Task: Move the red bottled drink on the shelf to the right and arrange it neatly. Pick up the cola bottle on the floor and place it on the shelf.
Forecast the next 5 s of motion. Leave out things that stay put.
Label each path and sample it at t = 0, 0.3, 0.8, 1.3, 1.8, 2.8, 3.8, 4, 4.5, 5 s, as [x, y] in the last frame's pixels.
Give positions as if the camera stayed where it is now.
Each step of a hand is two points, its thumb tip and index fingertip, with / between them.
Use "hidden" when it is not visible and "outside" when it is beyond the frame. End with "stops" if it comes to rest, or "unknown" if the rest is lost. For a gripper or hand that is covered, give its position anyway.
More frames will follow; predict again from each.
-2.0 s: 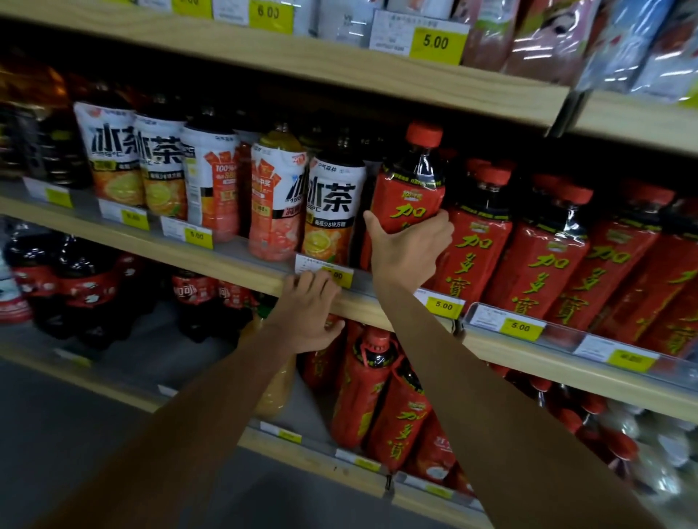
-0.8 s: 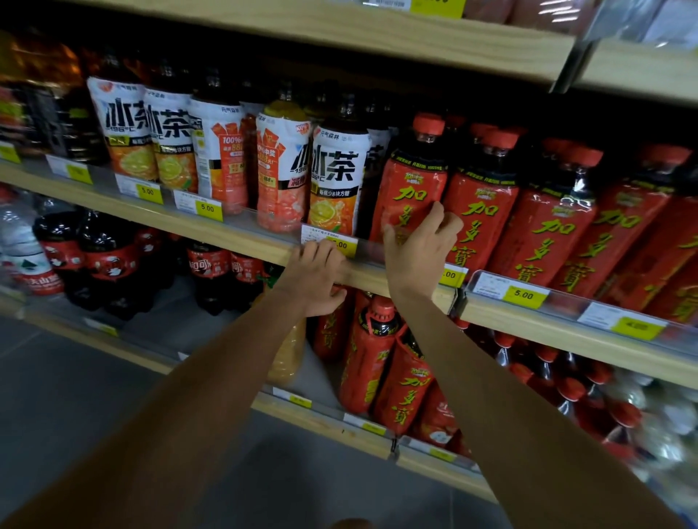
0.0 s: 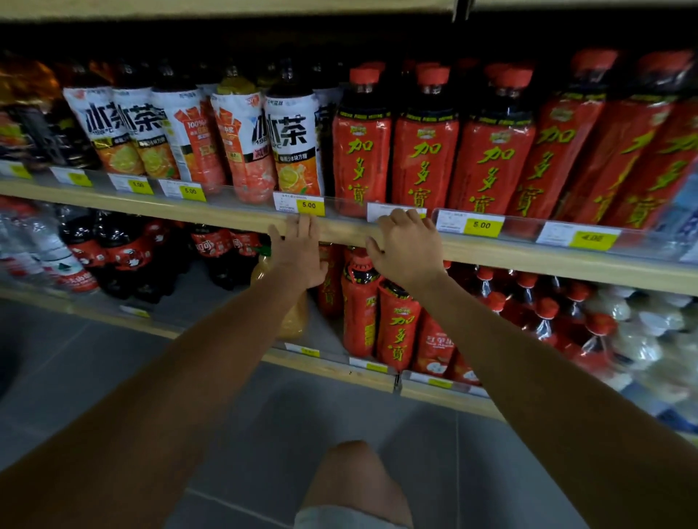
left hand: [328, 259]/[310, 211] [334, 271]/[312, 219] [387, 323]/[371, 296] [419, 356]/[401, 329] outside/[608, 267] unknown
right hand: [371, 237]/[384, 225] [386, 270]/[398, 265] [412, 313]/[415, 306] [447, 349]/[452, 342] outside unknown

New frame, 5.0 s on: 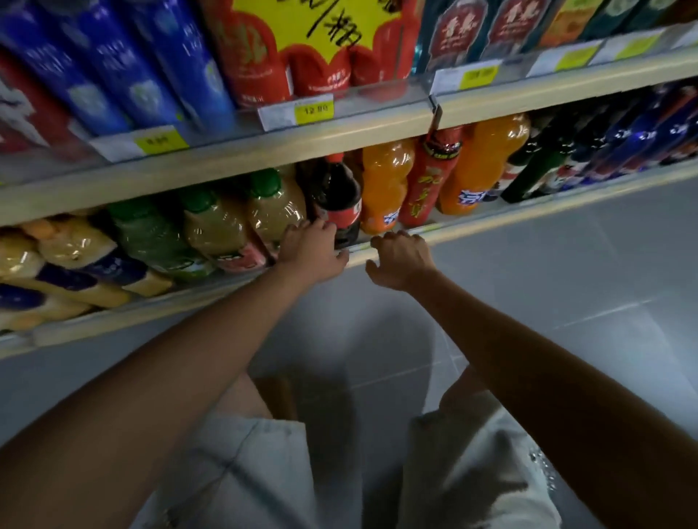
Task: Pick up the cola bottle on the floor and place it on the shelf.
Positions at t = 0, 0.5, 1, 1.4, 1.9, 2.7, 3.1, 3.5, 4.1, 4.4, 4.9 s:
large cola bottle: [336, 203] [341, 201] [346, 209] [333, 225] [337, 218] [346, 284] [362, 316] [303, 488] hidden hidden hidden
left hand: [347, 246]/[331, 228] [358, 190]/[320, 159] [369, 206]/[339, 182] [345, 234]/[320, 206] [346, 196]/[334, 193] [329, 260]/[322, 249] [346, 304]/[321, 276] outside/[137, 404] unknown
right hand: [367, 259]/[375, 243] [366, 228]/[376, 213] [349, 252]/[367, 219] [327, 262]/[350, 206] [326, 250]/[346, 197] [338, 311]/[352, 253] [353, 343]/[367, 284] outside/[291, 376] unknown

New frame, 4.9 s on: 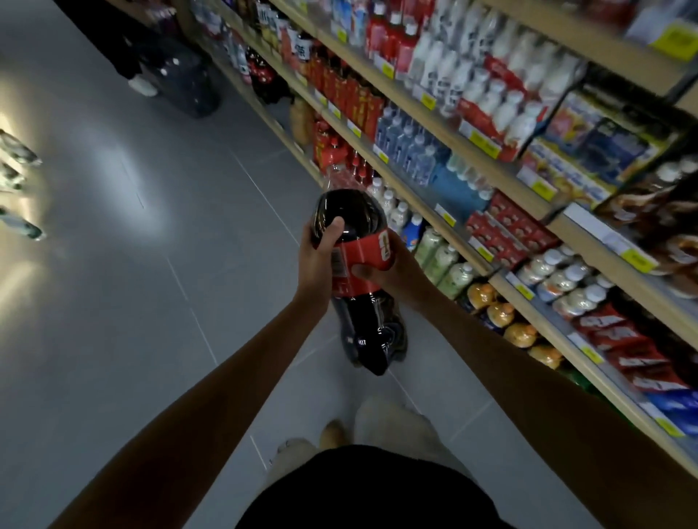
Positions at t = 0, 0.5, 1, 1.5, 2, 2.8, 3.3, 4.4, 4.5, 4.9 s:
large cola bottle: [359, 265] [230, 131] [171, 50] [170, 3] outside [225, 26] [255, 96] [277, 89] stops
left hand: [342, 220]/[333, 218] [208, 99]/[207, 103] [153, 25]/[153, 32] outside outside [224, 16]/[234, 27] [257, 88]/[259, 91] [276, 90]/[284, 80] [275, 91]/[283, 81] [271, 87]/[278, 79]
right hand: [355, 275]/[366, 244] [224, 139]/[238, 117] [163, 50]/[177, 43] [167, 11]/[183, 5] outside [218, 23]/[240, 31] [251, 93]/[267, 99] [273, 94]/[284, 88] stops

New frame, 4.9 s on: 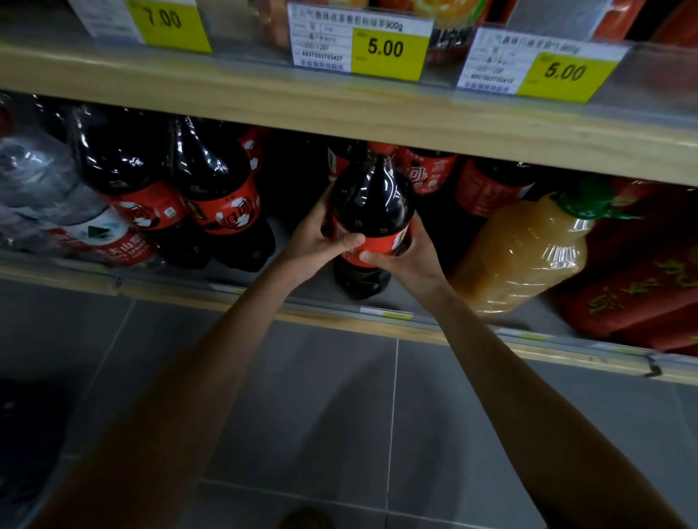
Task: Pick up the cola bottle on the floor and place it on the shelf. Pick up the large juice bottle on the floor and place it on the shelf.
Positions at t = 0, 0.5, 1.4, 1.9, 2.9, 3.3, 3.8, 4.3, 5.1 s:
large cola bottle: [371, 227] [343, 221] [354, 223] [354, 223] [354, 223] [354, 223] [354, 223] [354, 223] hidden
large juice bottle with green cap: [526, 251] [526, 251] [526, 251] [525, 251] [518, 266] [535, 366] outside hidden hidden
left hand: [373, 236]/[354, 183] [339, 234]/[315, 183] [433, 314]/[413, 271] [483, 276]/[478, 207] [520, 303]/[470, 234] [552, 363]/[469, 316] [678, 500]/[546, 426] unknown
right hand: [359, 259]/[385, 207] [334, 255]/[359, 200] [483, 320]/[499, 312] [472, 286]/[552, 276] [500, 312]/[550, 255] [530, 404]/[556, 339] outside/[677, 480] unknown

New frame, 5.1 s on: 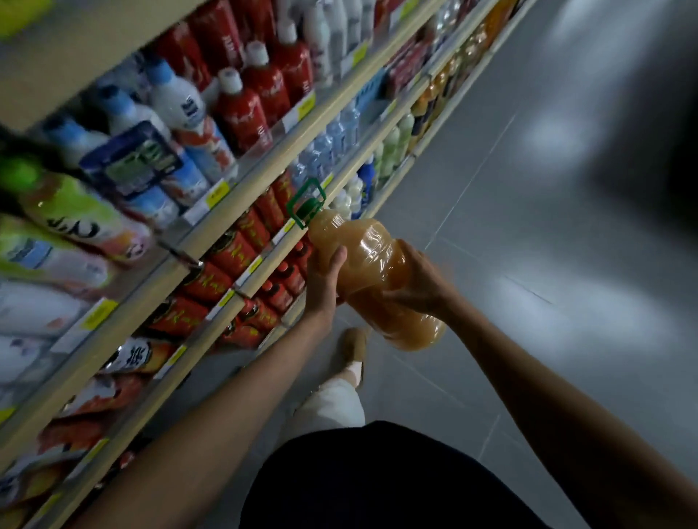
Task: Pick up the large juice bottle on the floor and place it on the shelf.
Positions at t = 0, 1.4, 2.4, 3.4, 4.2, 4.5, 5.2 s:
large juice bottle with green cap: [369, 273] outside outside [528, 35] [509, 20] [504, 17] [494, 18]
left hand: [343, 245]/[326, 240] outside outside [523, 25]/[514, 26] [511, 6]/[496, 10] [516, 9]/[486, 18] [502, 20]/[480, 12]
right hand: [376, 290]/[396, 236] outside outside [527, 45]/[522, 37] [508, 32]/[507, 22] [503, 31]/[503, 21] [492, 35]/[493, 22]

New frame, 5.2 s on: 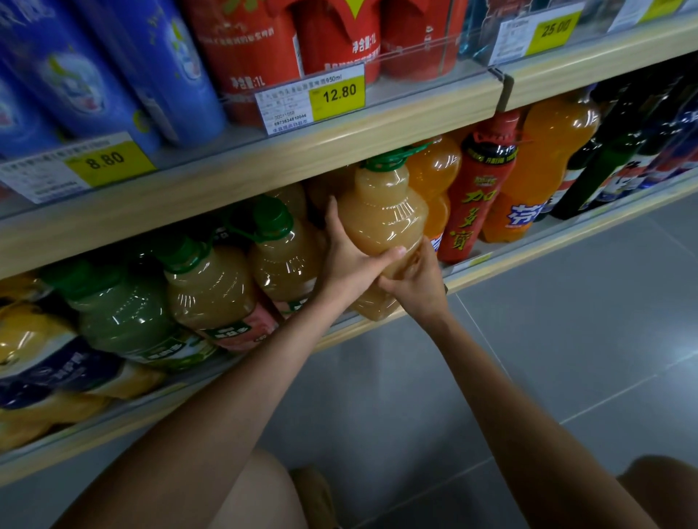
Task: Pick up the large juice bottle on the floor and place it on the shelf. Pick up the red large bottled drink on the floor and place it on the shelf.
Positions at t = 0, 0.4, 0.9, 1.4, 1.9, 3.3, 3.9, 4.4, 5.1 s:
large juice bottle with green cap: [381, 229] [371, 231] [371, 228] [372, 227] [369, 238] [379, 241] stops
large red herbal tea bottle: [480, 189] [480, 189] [480, 189] [480, 189] [480, 189] [480, 189] [489, 199] [514, 222] [546, 295]
left hand: [401, 251]/[331, 197] [380, 256]/[325, 202] [375, 259]/[326, 202] [368, 260]/[329, 198] [363, 262]/[335, 216] [526, 265]/[503, 196] [527, 188]/[515, 156] [608, 160]/[598, 185] [586, 277]/[498, 252]
right hand: [370, 275]/[402, 234] [359, 277]/[394, 236] [355, 276]/[394, 239] [348, 275]/[391, 244] [342, 283]/[388, 256] [555, 278]/[565, 246] [527, 262]/[544, 239] [478, 260]/[529, 200] [550, 331]/[573, 261]

